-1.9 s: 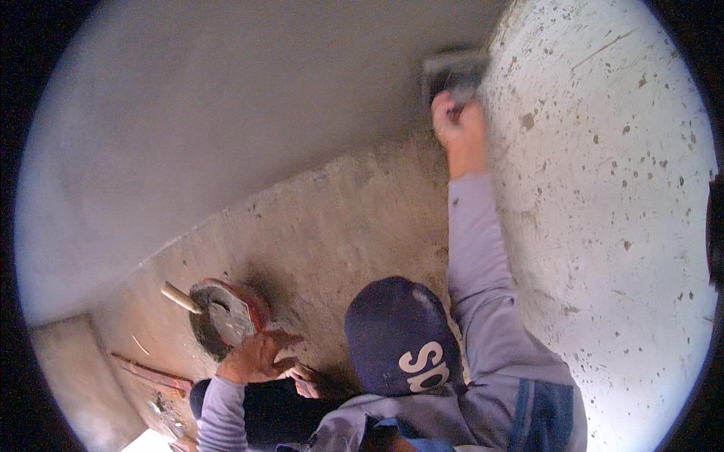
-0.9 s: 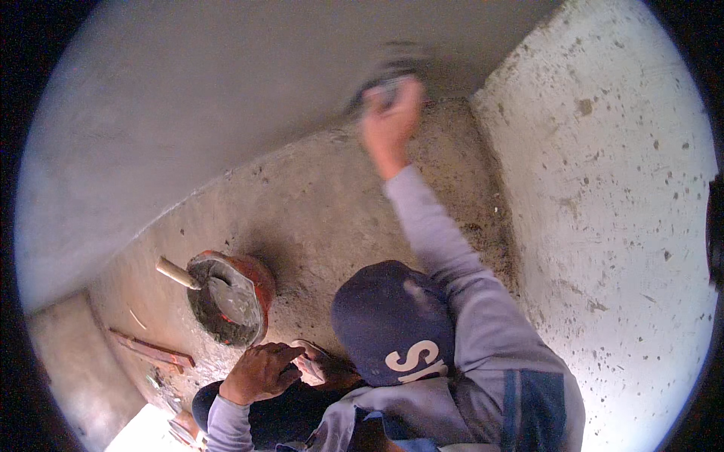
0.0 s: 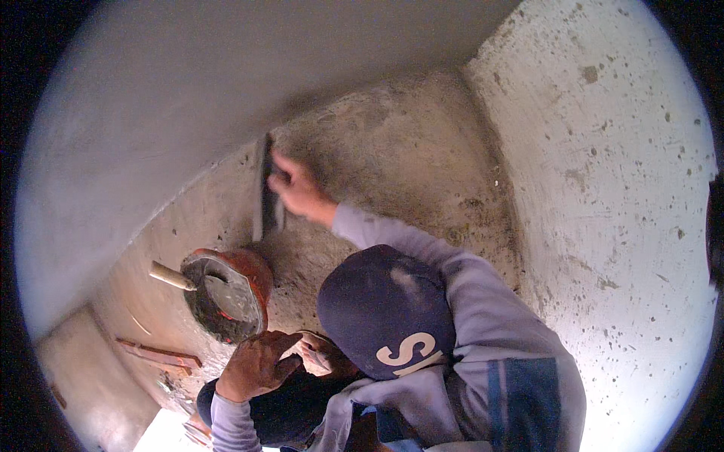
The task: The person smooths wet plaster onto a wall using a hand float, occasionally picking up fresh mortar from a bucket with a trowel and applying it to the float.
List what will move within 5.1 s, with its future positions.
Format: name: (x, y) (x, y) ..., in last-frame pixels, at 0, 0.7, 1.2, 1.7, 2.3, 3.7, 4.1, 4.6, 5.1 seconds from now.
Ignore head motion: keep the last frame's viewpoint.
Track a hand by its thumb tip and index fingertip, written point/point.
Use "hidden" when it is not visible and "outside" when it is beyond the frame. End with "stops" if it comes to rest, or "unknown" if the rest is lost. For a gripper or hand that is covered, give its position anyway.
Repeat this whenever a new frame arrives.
rectangular plastering hand float: (266, 188) (349, 100) (154, 230) (112, 366) (210, 215) (179, 347) (183, 344) (173, 310) (154, 357)
wooden-handled steel trowel: (200, 287) (200, 287) (200, 287) (200, 287) (200, 287) (206, 291) (209, 298) (184, 267) (129, 325)
left hand: (299, 364)/(298, 336) (299, 370)/(296, 343) (166, 337)/(170, 325) (99, 350)/(82, 329) (205, 384)/(209, 364) (184, 369)/(179, 349) (187, 360)/(181, 343) (174, 323)/(170, 309) (151, 365)/(143, 352)
right hand: (281, 167)/(289, 139) (356, 98)/(377, 89) (138, 222)/(134, 193) (69, 337)/(79, 343) (192, 217)/(180, 183) (194, 263)/(187, 252) (235, 284)/(220, 280) (239, 272)/(207, 252) (175, 314)/(141, 305)

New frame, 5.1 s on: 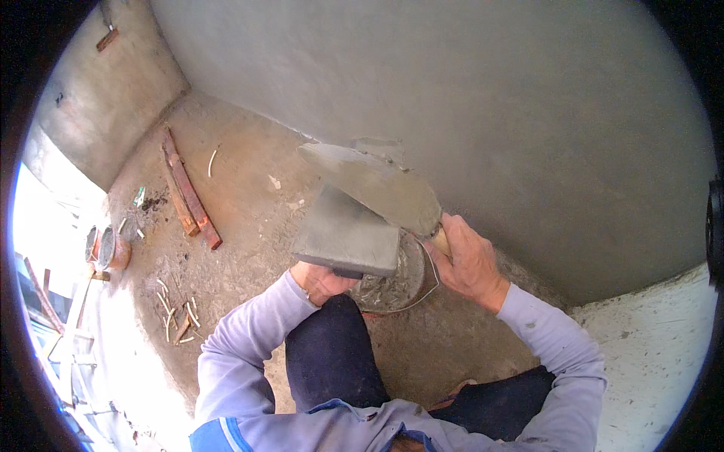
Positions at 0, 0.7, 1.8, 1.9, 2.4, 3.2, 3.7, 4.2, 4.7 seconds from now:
rectangular plastering hand float: (351, 226) (350, 226) (333, 265) (329, 266) (310, 270) (323, 264) (328, 258) (332, 262) (339, 258)
wooden-handled steel trowel: (396, 198) (410, 185) (424, 310) (418, 311) (442, 249) (467, 229) (470, 236) (468, 227) (463, 227)
left hand: (325, 219)/(356, 212) (325, 205)/(355, 198) (346, 303)/(352, 279) (336, 306)/(342, 284) (322, 304)/(320, 284) (304, 276)/(311, 266) (314, 269)/(320, 258) (320, 277)/(325, 271) (332, 275)/(331, 264)
right hand: (431, 248)/(439, 217) (495, 227)/(450, 262) (469, 306)/(453, 281) (467, 301)/(452, 275) (464, 272)/(470, 252) (471, 256)/(478, 251) (476, 265)/(483, 257) (476, 253)/(482, 245) (468, 253)/(475, 244)

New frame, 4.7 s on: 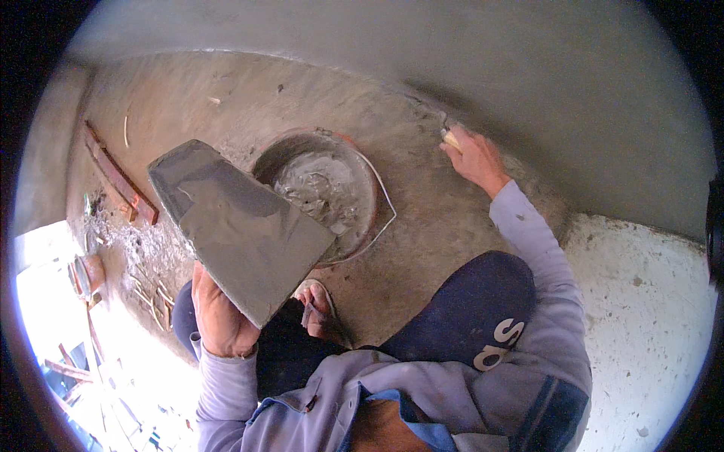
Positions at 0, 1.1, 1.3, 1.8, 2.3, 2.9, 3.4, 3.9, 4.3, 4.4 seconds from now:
rectangular plastering hand float: (238, 229) (225, 233) (233, 230) (134, 231) (156, 245) (161, 237) (167, 229) (159, 212) (154, 248) (146, 260)
wooden-handled steel trowel: (433, 111) (484, 87) (459, 126) (445, 152) (342, 206) (335, 211) (333, 224) (475, 178) (498, 160) (497, 152)
left hand: (230, 266)/(234, 236) (208, 269)/(221, 240) (209, 266)/(221, 237) (110, 265)/(115, 224) (123, 273)/(125, 241) (138, 267)/(135, 243) (140, 260)/(139, 233) (139, 236)/(145, 202) (154, 281)/(146, 226) (151, 293)/(135, 242)
right hand: (444, 146)/(452, 132) (489, 143)/(497, 126) (477, 161)/(484, 148) (506, 184)/(507, 157) (383, 171)/(375, 164) (377, 192)/(372, 174) (388, 219)/(382, 195) (496, 230)/(504, 210) (505, 201)/(510, 191) (504, 190)/(509, 184)

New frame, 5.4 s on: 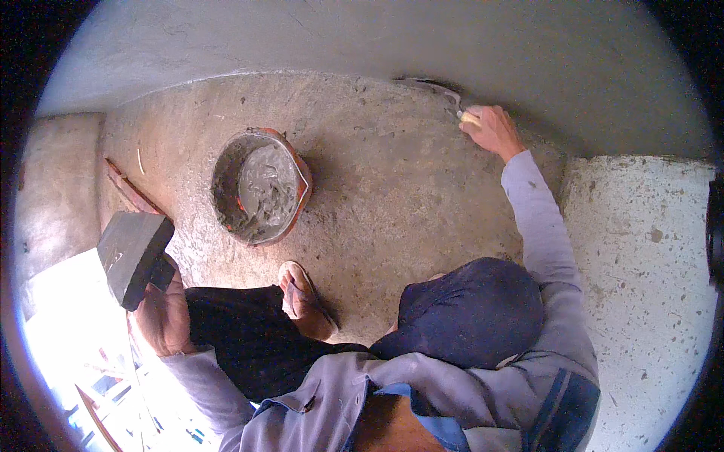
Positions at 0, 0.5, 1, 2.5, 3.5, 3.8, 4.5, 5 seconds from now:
rectangular plastering hand float: (136, 255) (137, 251) (144, 240) (135, 278) (134, 253) (137, 259) (135, 262) (134, 239)
wooden-handled steel trowel: (442, 93) (478, 111) (490, 79) (393, 86) (260, 199) (265, 202) (282, 195) (477, 150)
left hand: (128, 279)/(130, 252) (127, 271)/(135, 245) (130, 257)/(142, 230) (123, 299)/(128, 269) (129, 260)/(127, 240) (127, 270)/(127, 247) (124, 273)/(127, 246) (130, 246)/(133, 218)
right hand: (461, 126)/(468, 117) (494, 145)/(500, 128) (508, 134)/(516, 117) (411, 111)/(421, 105) (291, 167)/(281, 160) (281, 174)/(276, 169) (328, 193)/(314, 168) (494, 199)/(506, 177)

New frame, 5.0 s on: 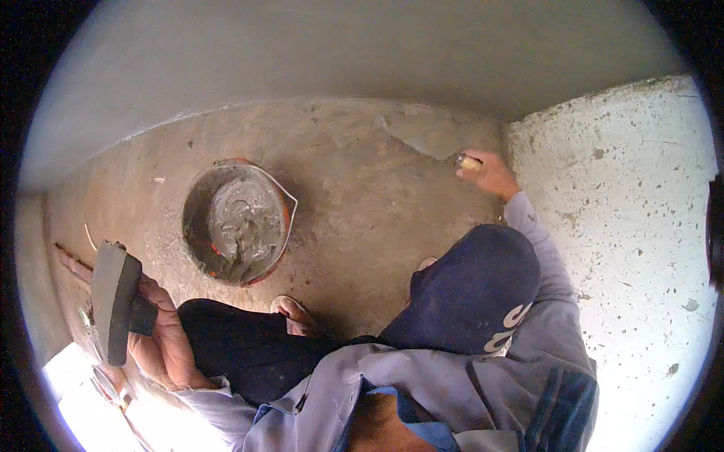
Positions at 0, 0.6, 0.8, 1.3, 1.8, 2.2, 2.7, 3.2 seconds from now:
rectangular plastering hand float: (119, 302) (126, 282) (122, 296) (125, 306) (123, 311) (124, 304) (125, 296) (126, 296)
wooden-handled steel trowel: (432, 138) (456, 103) (470, 96) (428, 84) (446, 109) (456, 89) (428, 79) (413, 106)
left hand: (116, 312)/(113, 275) (121, 295)/(122, 256) (117, 307)/(117, 263) (115, 312)/(116, 269) (117, 319)/(117, 279) (116, 314)/(116, 273) (117, 309)/(117, 268) (116, 308)/(118, 268)
right hand: (459, 175)/(463, 154) (479, 133)/(482, 130) (503, 121)/(511, 119) (457, 109)/(463, 100) (470, 134)/(475, 124) (479, 123)/(482, 113) (454, 107)/(457, 95) (434, 126)/(438, 118)

